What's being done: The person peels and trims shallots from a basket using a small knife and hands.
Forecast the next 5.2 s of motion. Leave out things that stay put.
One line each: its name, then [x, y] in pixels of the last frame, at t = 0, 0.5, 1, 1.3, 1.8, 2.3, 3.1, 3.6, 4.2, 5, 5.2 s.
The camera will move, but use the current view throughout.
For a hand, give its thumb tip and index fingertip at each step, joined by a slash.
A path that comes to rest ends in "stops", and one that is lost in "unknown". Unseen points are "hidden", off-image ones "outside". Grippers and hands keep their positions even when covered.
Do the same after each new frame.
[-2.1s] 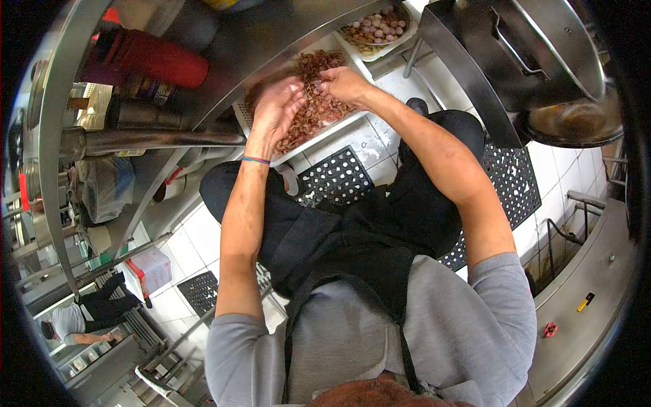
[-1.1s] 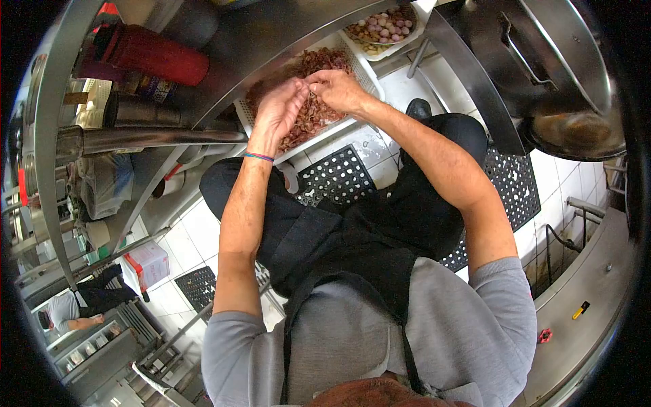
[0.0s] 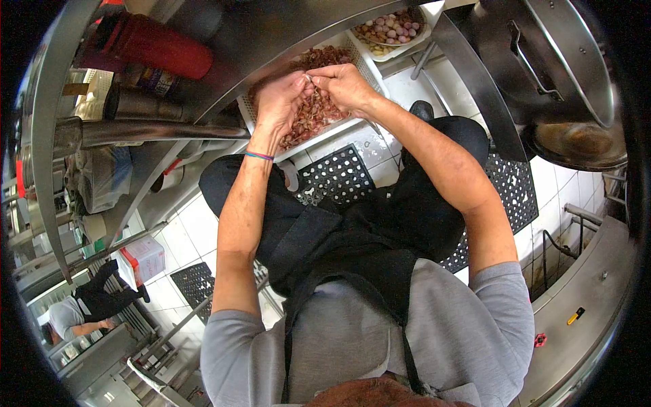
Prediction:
right hand: [315, 80]/[309, 76] [310, 84]/[303, 74] [310, 86]/[309, 82] [312, 75]/[310, 78] [319, 71]/[316, 75] [324, 70]/[321, 73] [316, 80]/[312, 72] [315, 79]/[308, 72] [316, 75]/[308, 75] [326, 67]/[318, 64] [325, 69]/[318, 65]

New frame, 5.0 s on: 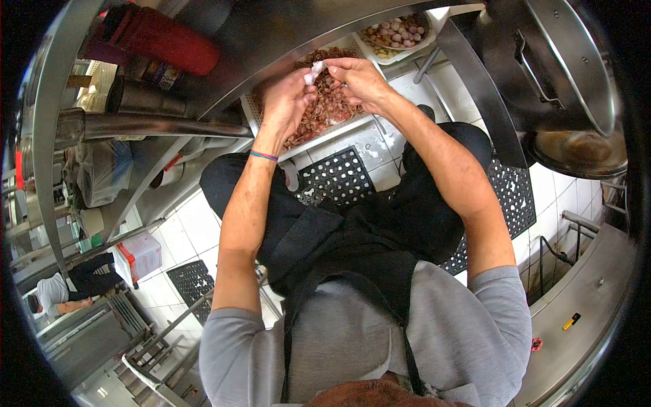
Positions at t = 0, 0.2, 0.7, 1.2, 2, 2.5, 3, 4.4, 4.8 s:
small paring knife: hidden hidden hidden hidden [324, 76] [312, 82] [312, 82] [309, 89] [306, 92]
right hand: [332, 68]/[325, 65] [332, 70]/[324, 66] [333, 68]/[327, 63] [337, 64]/[332, 60] [329, 78]/[334, 63] [314, 87]/[312, 77] [315, 87]/[312, 78] [311, 91]/[312, 65] [311, 95]/[307, 71]

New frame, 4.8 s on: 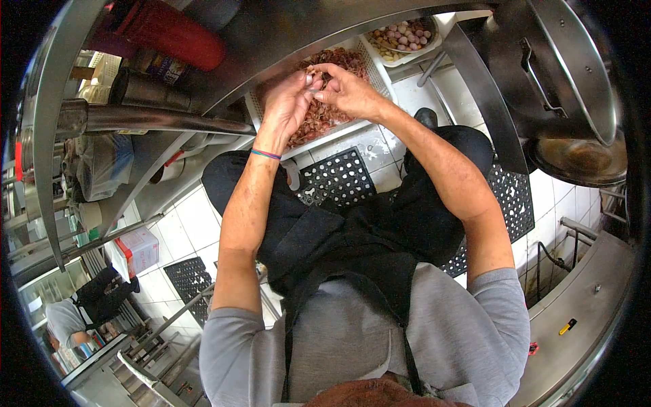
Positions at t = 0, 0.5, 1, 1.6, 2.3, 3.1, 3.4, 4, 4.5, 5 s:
small paring knife: [313, 92] hidden hidden hidden [432, 101] [427, 86] [425, 81] [428, 84] [421, 86] [423, 89]
small pale shallot: [309, 79] [314, 81] [308, 83] [312, 102] hidden hidden hidden hidden hidden hidden
left hand: [302, 74]/[309, 73] [305, 77]/[314, 72] [300, 80]/[309, 70] [313, 90]/[319, 90] [354, 45]/[358, 44] [325, 125]/[326, 124] [321, 113]/[321, 112] [323, 104]/[315, 97] [298, 87]/[299, 87] [327, 122]/[324, 121]
right hand: [318, 94]/[315, 70] [326, 76]/[323, 72] [347, 82]/[351, 65] [375, 82]/[371, 75] [390, 112]/[387, 103] [383, 81]/[378, 80] [380, 80]/[376, 74] [383, 78]/[377, 73] [378, 82]/[374, 79] [377, 85]/[373, 80]

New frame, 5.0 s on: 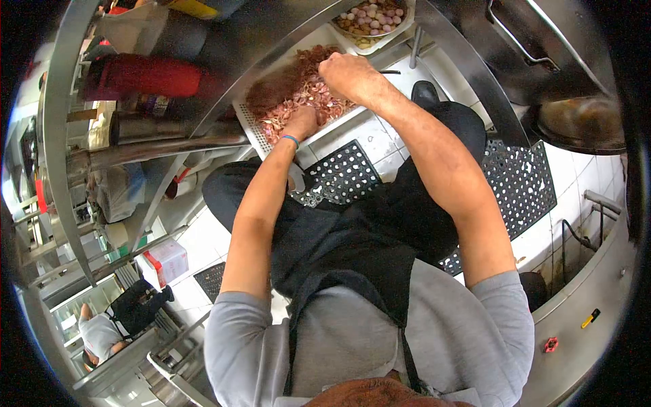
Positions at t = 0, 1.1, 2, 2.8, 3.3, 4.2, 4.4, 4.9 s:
small paring knife: [390, 72] [396, 72] [287, 80] [277, 83] [275, 82] [278, 85] [284, 84] [300, 87]
left hand: [314, 122]/[312, 121] [306, 109]/[302, 101] [269, 77]/[280, 75] [275, 80]/[287, 73] [263, 78]/[275, 78] [263, 77]/[275, 76] [269, 80]/[280, 80] [278, 77]/[287, 74]
right hand: [338, 79]/[335, 74] [342, 76]/[340, 72] [290, 87]/[291, 76] [282, 88]/[284, 80] [278, 86]/[276, 73] [279, 87]/[276, 83] [283, 84]/[280, 81] [292, 76]/[289, 77]

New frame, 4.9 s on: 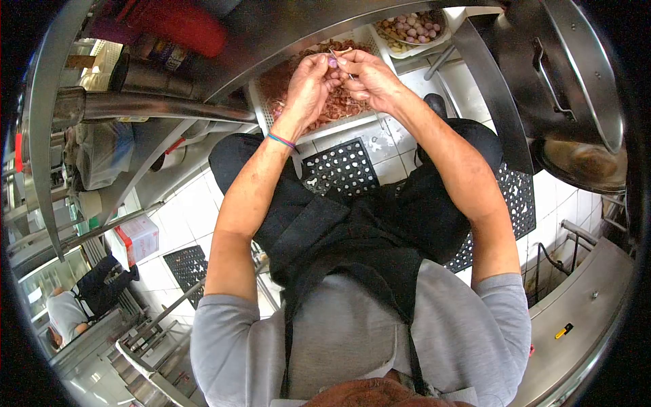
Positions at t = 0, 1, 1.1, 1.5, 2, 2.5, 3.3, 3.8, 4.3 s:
small paring knife: [347, 73] [344, 74] [338, 74] [328, 66] [329, 64] [329, 63] [336, 66] hidden hidden
small purple shallot: [332, 62] [314, 64] [316, 64] [322, 62] [325, 64] [326, 65] [330, 65] [332, 67] [343, 61]
left hand: [325, 57]/[334, 57] [302, 58]/[310, 57] [303, 58]/[312, 58] [311, 57]/[324, 58] [319, 58]/[329, 58] [319, 60]/[332, 59] [321, 56]/[335, 61] [323, 59]/[332, 68] [335, 65]/[337, 62]
right hand: [342, 60]/[337, 61] [344, 75]/[354, 69] [339, 78]/[345, 70] [331, 72]/[332, 61] [333, 69]/[331, 63] [330, 65]/[332, 66] [340, 68]/[338, 68] [343, 68]/[341, 70] [351, 61]/[352, 60]

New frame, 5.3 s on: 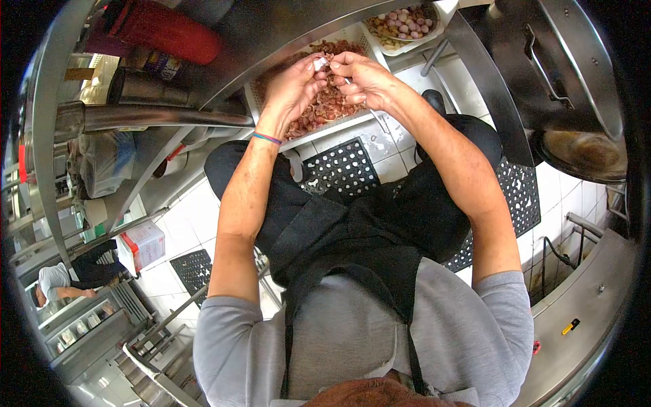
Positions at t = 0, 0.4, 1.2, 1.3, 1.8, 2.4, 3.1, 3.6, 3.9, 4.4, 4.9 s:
small paring knife: [346, 80] [345, 82] [336, 70] [338, 70] [324, 65] [326, 63] [323, 63] [321, 63] [320, 65] [323, 64] [324, 61]
right hand: [333, 65]/[332, 67] [331, 66]/[326, 67] [341, 68]/[347, 67] [342, 68]/[346, 67] [328, 68]/[323, 56] [331, 66]/[324, 59] [343, 53]/[342, 45] [325, 68]/[322, 53] [324, 68]/[318, 58] [326, 67]/[319, 57] [329, 62]/[320, 55]

